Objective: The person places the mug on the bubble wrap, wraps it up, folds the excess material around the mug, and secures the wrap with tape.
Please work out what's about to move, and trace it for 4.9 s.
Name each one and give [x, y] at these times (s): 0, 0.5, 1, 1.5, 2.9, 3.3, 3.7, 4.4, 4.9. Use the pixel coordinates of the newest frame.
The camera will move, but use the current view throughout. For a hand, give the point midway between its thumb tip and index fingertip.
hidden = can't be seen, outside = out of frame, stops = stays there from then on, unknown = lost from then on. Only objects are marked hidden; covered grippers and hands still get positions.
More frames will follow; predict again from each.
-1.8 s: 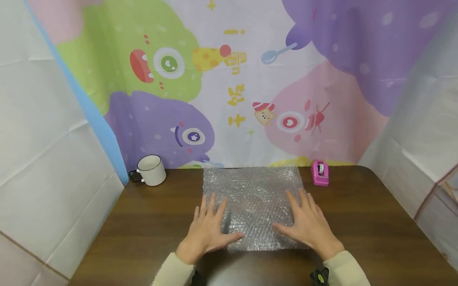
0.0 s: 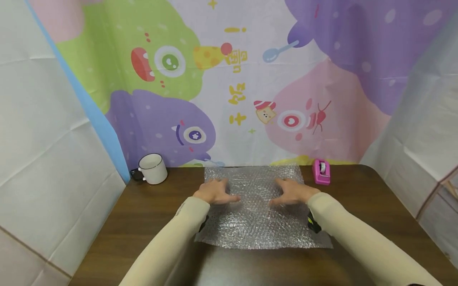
clear bubble wrap sheet: [255, 203] [255, 203] [255, 203] [255, 203] hidden [256, 210] [256, 213] [258, 217] [258, 219]

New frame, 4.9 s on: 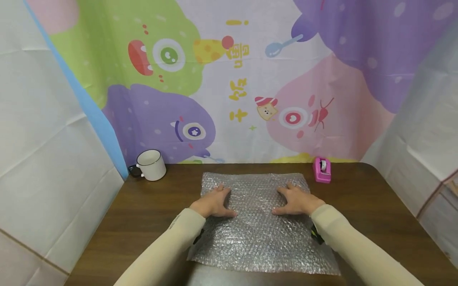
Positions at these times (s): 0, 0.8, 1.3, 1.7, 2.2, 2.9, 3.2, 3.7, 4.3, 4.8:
left hand: [231, 198] [231, 199] [231, 199] [232, 198] [231, 199] [231, 198] [231, 199] [231, 198] [210, 189] [184, 176]
right hand: [270, 197] [277, 182] [279, 175] [279, 179] [279, 183] [278, 187] [278, 188] [277, 184] [277, 184] unknown

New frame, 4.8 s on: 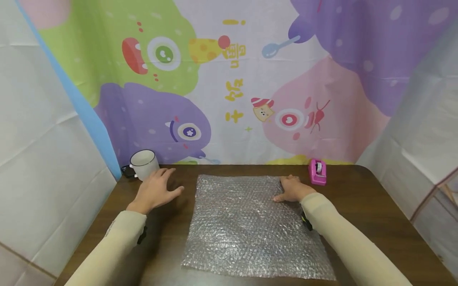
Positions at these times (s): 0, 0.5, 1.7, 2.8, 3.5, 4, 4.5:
white mug with black handle: [145, 164] [145, 164] [145, 164] [142, 169] [151, 172] [168, 176] [181, 180]
left hand: [179, 177] [151, 165] [126, 163] [133, 175] [138, 177] [152, 178] [162, 180]

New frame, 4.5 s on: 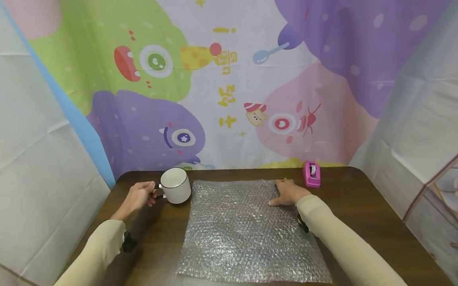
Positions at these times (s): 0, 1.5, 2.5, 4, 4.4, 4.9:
white mug with black handle: [175, 186] [207, 197] [229, 205] [245, 210] stops
left hand: [157, 186] [187, 195] [207, 202] [224, 205] [225, 201] [215, 188]

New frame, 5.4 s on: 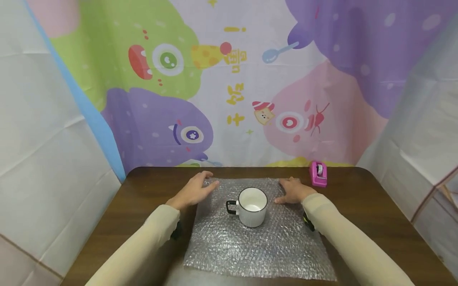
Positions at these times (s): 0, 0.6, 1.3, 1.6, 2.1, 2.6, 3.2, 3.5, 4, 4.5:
left hand: [214, 176] [210, 162] [208, 168] [208, 172] [207, 177] [207, 178] [208, 172] [209, 171] stops

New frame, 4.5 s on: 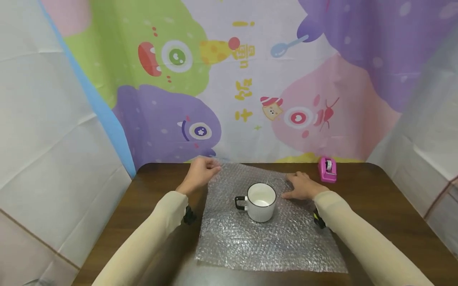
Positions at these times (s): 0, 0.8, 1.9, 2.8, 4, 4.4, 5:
left hand: [219, 165] [228, 164] [244, 170] [259, 181] [257, 185] [255, 193] [253, 197]

